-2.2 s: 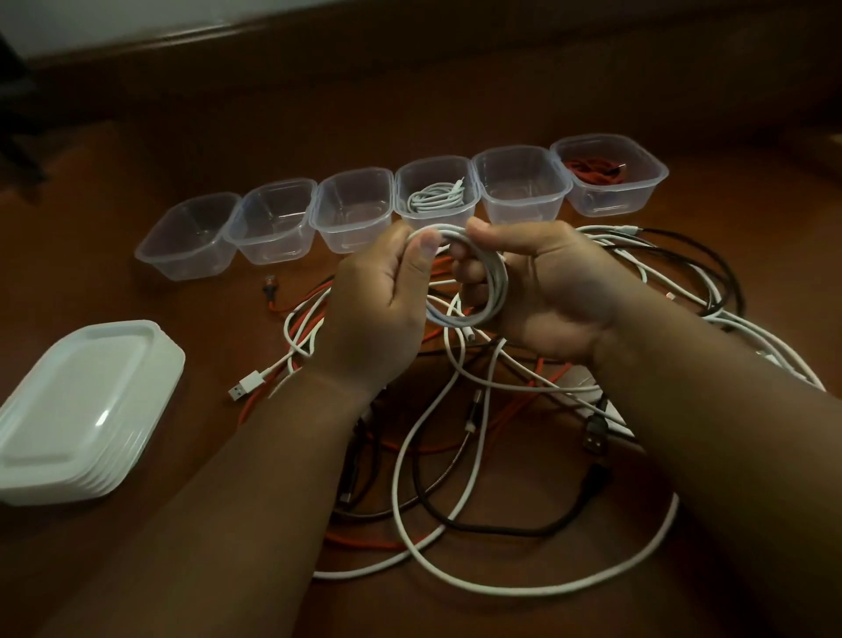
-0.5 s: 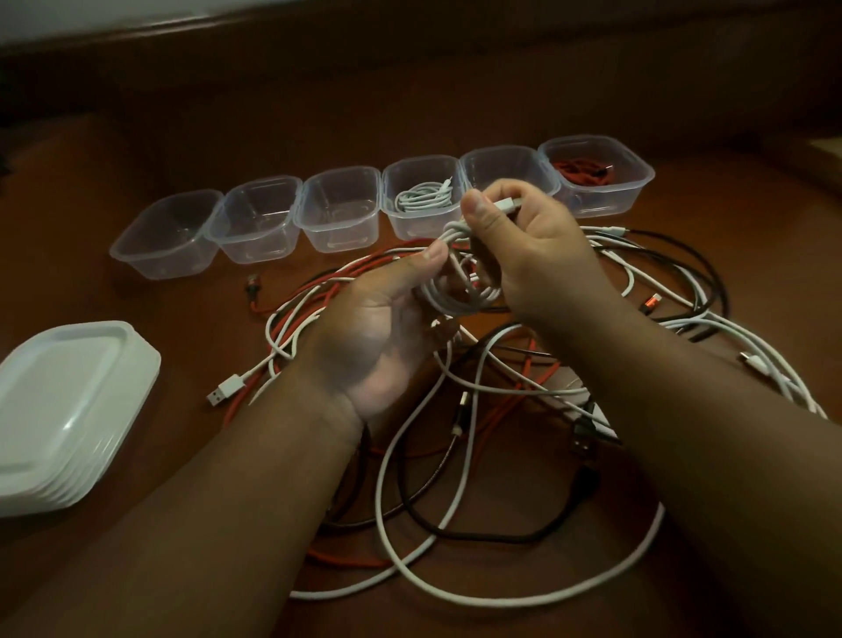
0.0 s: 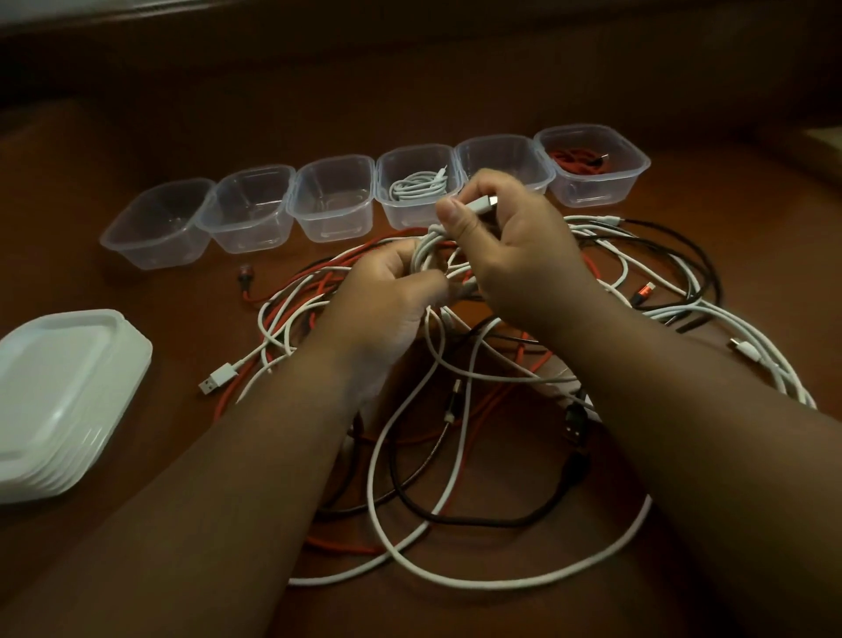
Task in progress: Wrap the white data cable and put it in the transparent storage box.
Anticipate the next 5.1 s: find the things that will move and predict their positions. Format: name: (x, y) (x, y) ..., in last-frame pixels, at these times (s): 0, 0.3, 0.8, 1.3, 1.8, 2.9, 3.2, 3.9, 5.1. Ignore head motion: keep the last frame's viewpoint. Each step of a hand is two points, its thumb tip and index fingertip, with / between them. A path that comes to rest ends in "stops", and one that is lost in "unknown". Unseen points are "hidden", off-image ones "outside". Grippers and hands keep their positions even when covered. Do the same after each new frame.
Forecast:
short white data cable: (445, 253) (460, 243) (462, 227) (459, 242) (425, 232) (520, 142) (505, 156) (498, 178) (498, 178)
left hand: (455, 287)/(455, 281) (437, 256)/(440, 241) (411, 226)/(439, 200) (427, 242)/(431, 204) (395, 225)/(391, 197) (466, 153)/(465, 141) (497, 204)/(493, 185) (472, 273)/(459, 273) (349, 115)/(399, 195)
right hand: (438, 203)/(446, 220) (463, 186)/(467, 205) (503, 168)/(480, 192) (479, 180)/(449, 208) (449, 211)/(456, 224) (551, 119)/(552, 132) (528, 134)/(529, 137) (539, 164)/(531, 176) (743, 23)/(729, 87)

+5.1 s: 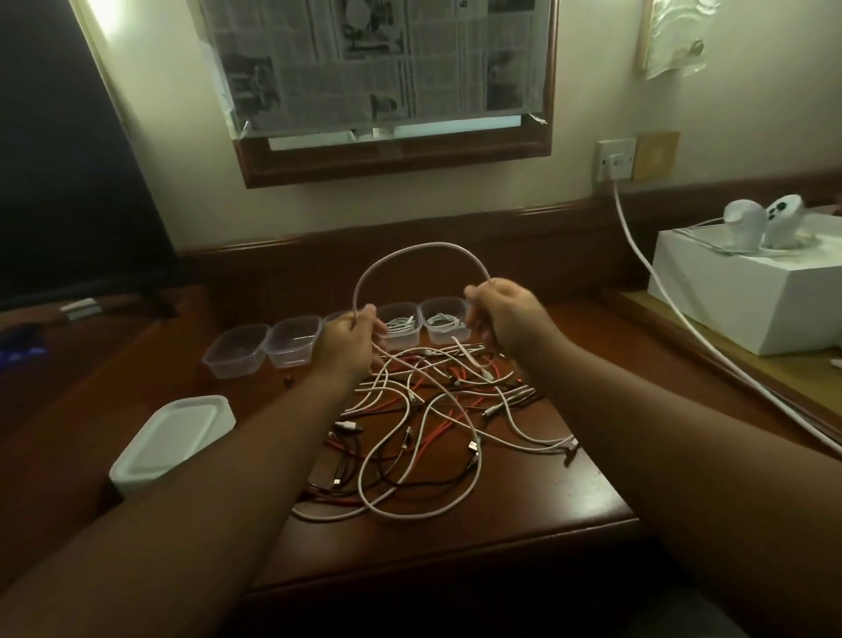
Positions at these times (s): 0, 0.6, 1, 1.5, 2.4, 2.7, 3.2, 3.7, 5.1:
long white data cable: (424, 246) (496, 265) (519, 259) (427, 293) (479, 264) (484, 259) (407, 476) (393, 475) (414, 369)
left hand: (367, 306)/(384, 331) (472, 382)/(465, 397) (392, 345)/(367, 371) (393, 231)/(413, 241) (318, 332)/(318, 356) (312, 318)/(300, 335) (294, 355)/(322, 338) (328, 310)/(351, 283) (415, 404)/(420, 425)
right hand: (468, 290)/(467, 303) (483, 271)/(457, 302) (506, 269)/(499, 300) (403, 320)/(405, 349) (501, 224)/(488, 252) (473, 212)/(458, 246) (449, 474)/(518, 450) (331, 426)/(352, 456) (409, 375)/(414, 396)

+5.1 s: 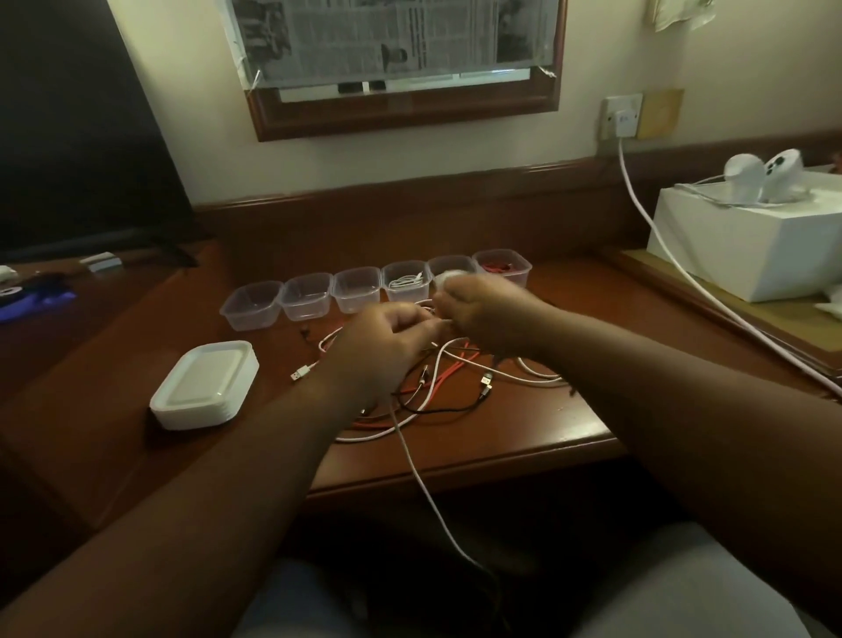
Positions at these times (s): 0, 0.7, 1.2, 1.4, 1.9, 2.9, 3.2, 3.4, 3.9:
long white data cable: (441, 292) (473, 235) (482, 223) (467, 262) (477, 243) (449, 253) (418, 315) (434, 300) (443, 291)
left hand: (444, 319)/(449, 338) (458, 316)/(472, 329) (447, 308)/(473, 331) (437, 294)/(448, 307) (451, 315)/(471, 324) (435, 323)/(443, 336) (437, 305)/(423, 287) (418, 279)/(437, 313) (400, 291)/(428, 276)
right hand: (435, 300)/(438, 322) (438, 238)/(448, 277) (499, 162)/(464, 222) (411, 269)/(443, 308) (494, 187)/(462, 233) (398, 265)/(418, 295) (398, 258)/(411, 333) (409, 245)/(432, 322) (437, 234)/(467, 272)

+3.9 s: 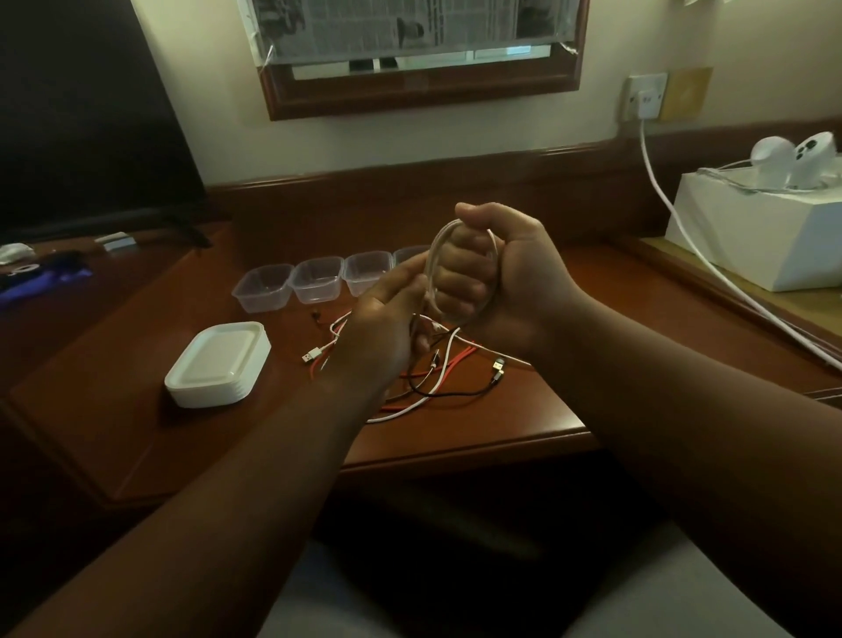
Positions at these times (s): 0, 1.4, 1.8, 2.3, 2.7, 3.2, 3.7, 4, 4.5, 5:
long white data cable: (460, 270) (433, 279) (432, 286) (428, 284) (435, 282) (447, 257) (443, 275) (439, 282) (444, 270) (452, 263)
left hand: (416, 270)/(445, 255) (416, 276)/(433, 276) (424, 277)/(442, 282) (410, 266)/(426, 272) (414, 263)/(433, 264) (423, 269)/(433, 263) (433, 273)/(440, 273) (432, 271)/(435, 268) (425, 273)/(427, 281) (411, 266)/(421, 270)
right hand: (456, 211)/(488, 249) (446, 277)/(422, 269) (431, 285)/(419, 283) (438, 265)/(431, 285) (444, 265)/(439, 285) (461, 249)/(457, 261) (454, 261)/(453, 278) (449, 268)/(449, 284) (457, 257)/(457, 269) (471, 249)/(464, 262)

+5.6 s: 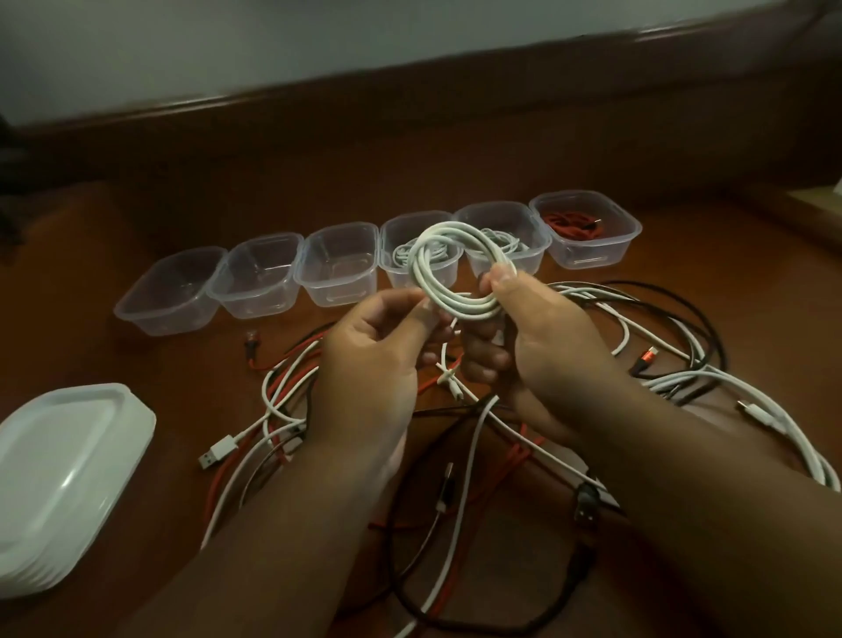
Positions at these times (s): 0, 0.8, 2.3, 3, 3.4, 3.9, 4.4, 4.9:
long white data cable: (460, 270) (450, 285) (457, 258) (435, 305) (437, 312) (443, 314) (428, 321) (443, 349)
left hand: (430, 300)/(441, 295) (439, 298)/(470, 291) (432, 313)/(446, 290) (453, 341)/(475, 327) (470, 343)/(483, 331) (475, 341)/(480, 341) (462, 334)/(457, 304) (438, 309)/(445, 296)
right hand: (490, 267)/(473, 294) (476, 280)/(449, 308) (471, 282)/(452, 308) (457, 297)/(441, 317) (462, 319)/(428, 339) (457, 328)/(442, 347) (445, 304)/(424, 335) (454, 311)/(456, 348)

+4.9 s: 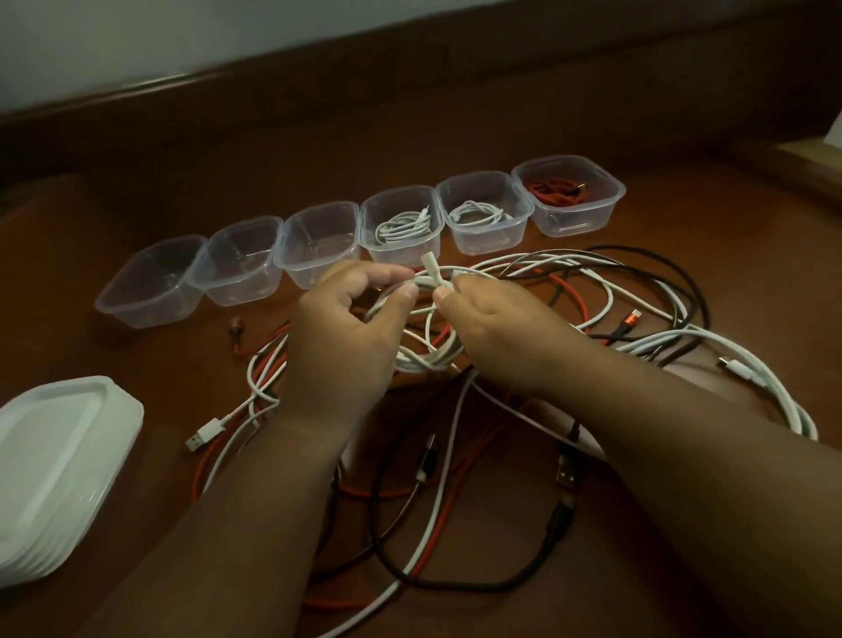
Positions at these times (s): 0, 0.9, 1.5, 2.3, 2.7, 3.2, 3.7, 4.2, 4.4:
long white data cable: (421, 322) (427, 353) (435, 351) (408, 360) (411, 341) (408, 339) (317, 244) (322, 233) (326, 226)
left hand: (413, 281)/(418, 267) (404, 315)/(408, 328) (418, 310)/(398, 323) (401, 286)/(418, 294) (374, 264)/(393, 278) (375, 251)/(401, 278) (306, 237)/(301, 231) (312, 223)/(306, 216) (314, 217)/(305, 220)
right hand: (431, 283)/(435, 321) (419, 317)/(426, 340) (432, 317)/(446, 341) (411, 330)/(423, 349) (402, 312)/(412, 332) (413, 302)/(423, 321) (406, 253)/(402, 255) (362, 342)/(359, 288) (362, 342)/(359, 287)

